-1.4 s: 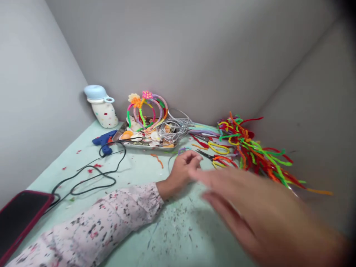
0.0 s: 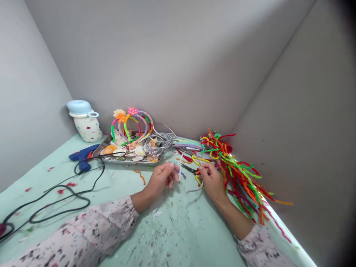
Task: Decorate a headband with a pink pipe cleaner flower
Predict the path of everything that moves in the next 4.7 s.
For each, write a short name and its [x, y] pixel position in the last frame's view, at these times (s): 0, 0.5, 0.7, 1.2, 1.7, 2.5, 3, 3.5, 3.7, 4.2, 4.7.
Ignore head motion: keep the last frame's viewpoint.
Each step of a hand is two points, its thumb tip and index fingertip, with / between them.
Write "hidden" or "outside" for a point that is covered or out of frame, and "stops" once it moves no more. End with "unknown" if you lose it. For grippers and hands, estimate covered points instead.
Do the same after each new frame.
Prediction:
thin silver headband: [192, 159] [206, 151] [199, 159] [203, 173] [207, 161] [190, 166] [183, 135] [162, 113] [158, 109] [155, 113] [182, 153]
left hand: [175, 164]/[181, 171] [169, 159]/[170, 159] [170, 160]/[173, 161] [174, 161]/[175, 169] [173, 162]/[175, 172] [175, 159]/[176, 167] [163, 134]/[167, 144] [142, 117]/[147, 125] [138, 113]/[145, 122] [142, 116]/[147, 124] [168, 147]/[171, 155]
right hand: [201, 166]/[200, 169] [208, 164]/[205, 163] [204, 166]/[200, 164] [203, 168]/[199, 166] [210, 165]/[206, 161] [197, 173]/[193, 170] [195, 172]/[194, 178] [183, 177]/[181, 178] [172, 173]/[171, 164] [171, 165]/[170, 166] [198, 162]/[189, 164]

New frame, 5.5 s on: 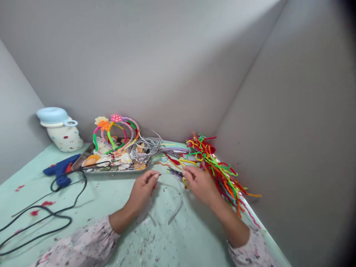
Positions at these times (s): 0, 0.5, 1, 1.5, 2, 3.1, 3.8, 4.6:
thin silver headband: [170, 177] [173, 181] [174, 181] [173, 184] stops
tangled bunch of colorful pipe cleaners: [211, 163] [211, 162] [212, 154] [187, 162] [190, 162] [190, 162] [190, 162] [190, 158]
tied bundle of long colorful pipe cleaners: [228, 189] [228, 189] [228, 189] [228, 189] [214, 168] [252, 131] [229, 153] [221, 156]
left hand: [160, 175]/[161, 176] [162, 179]/[165, 178] [162, 181]/[165, 179] [162, 182]/[165, 178] [162, 182]/[165, 181] [160, 183]/[165, 180] [163, 183]/[168, 178] [195, 175]/[202, 162]
right hand: [186, 171]/[183, 172] [214, 164]/[214, 162] [216, 155]/[215, 145] [195, 162]/[190, 166] [209, 171]/[212, 166] [248, 147]/[256, 138] [223, 155]/[223, 156] [218, 165]/[213, 156]

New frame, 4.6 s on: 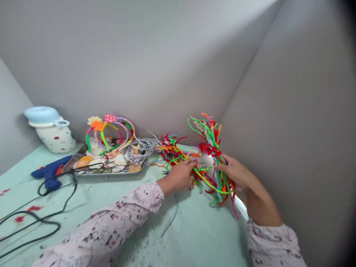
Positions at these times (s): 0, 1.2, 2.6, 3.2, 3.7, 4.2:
tangled bunch of colorful pipe cleaners: [186, 159] [184, 161] [161, 157] [168, 175] [176, 177] [176, 178]
tied bundle of long colorful pipe cleaners: [217, 157] [213, 167] [212, 173] stops
left hand: [191, 177]/[198, 164] [178, 185]/[191, 171] [162, 163]/[166, 157] [167, 171]/[167, 174] [164, 168]/[165, 170] [170, 173]/[168, 174]
right hand: [214, 167]/[209, 157] [213, 170]/[212, 164] [174, 175]/[167, 154] [171, 168]/[168, 163] unknown

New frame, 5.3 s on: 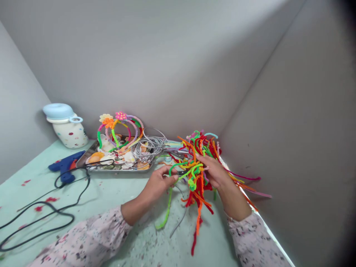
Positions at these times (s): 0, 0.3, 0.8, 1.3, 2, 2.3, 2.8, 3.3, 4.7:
tangled bunch of colorful pipe cleaners: [197, 171] [199, 167] [202, 165] [205, 165] [211, 164] [214, 160] stops
lime green pipe cleaner: [174, 184] [179, 182] [183, 181] [187, 194] [167, 169] [173, 181] [168, 188] [170, 190] [178, 180]
left hand: [181, 176]/[178, 174] [186, 182]/[183, 186] [186, 181]/[185, 191] [190, 192]/[192, 203] [170, 165]/[173, 172] [175, 182]/[177, 191] [165, 190]/[168, 197] [165, 191]/[167, 198] [161, 188]/[162, 184]
right hand: [195, 155]/[191, 154] [197, 154]/[194, 155] [201, 151]/[198, 153] unknown

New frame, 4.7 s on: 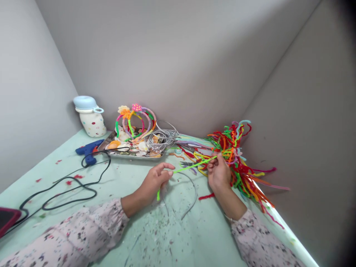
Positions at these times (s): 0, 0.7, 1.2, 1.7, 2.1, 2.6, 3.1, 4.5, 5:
lime green pipe cleaner: [189, 168] [190, 163] [209, 158] [211, 159] [212, 158] [212, 155] stops
left hand: [174, 172]/[174, 170] [175, 170]/[176, 170] [181, 178]/[180, 177] [184, 186]/[181, 180] [183, 191]/[183, 188] [181, 186]/[183, 189] [180, 181]/[182, 184] [186, 182]/[184, 187] [188, 186]/[184, 189]
right hand: [219, 152]/[214, 156] [196, 157]/[189, 158] [201, 157]/[195, 160] [202, 157]/[196, 160] [208, 156]/[200, 160] [208, 153]/[201, 158] [188, 165]/[184, 170] [192, 163]/[188, 165] [192, 163]/[189, 166]

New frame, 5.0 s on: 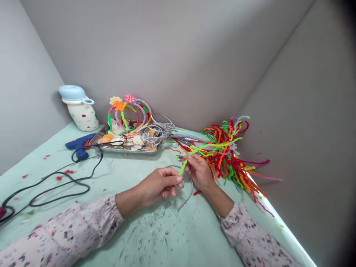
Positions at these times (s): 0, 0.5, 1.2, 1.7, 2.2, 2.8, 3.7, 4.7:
thin silver headband: [186, 171] [186, 171] [186, 171] [186, 171] [186, 171] [186, 171] [177, 168] [193, 162]
lime green pipe cleaner: [208, 146] [207, 147] [205, 149] [212, 152] [212, 156] [209, 157] [172, 145] [247, 146]
left hand: [183, 179]/[180, 182] [178, 169]/[182, 173] [180, 175]/[182, 175] [184, 182]/[185, 177] [183, 180]/[185, 172] [174, 167]/[175, 164] [166, 160]/[166, 161] [173, 171]/[174, 169]
right hand: [188, 156]/[184, 159] [186, 158]/[182, 161] [206, 143]/[199, 144] [230, 133]/[230, 138] [241, 132]/[243, 137] [178, 160]/[175, 162] [185, 171]/[190, 175] [196, 157]/[196, 164]

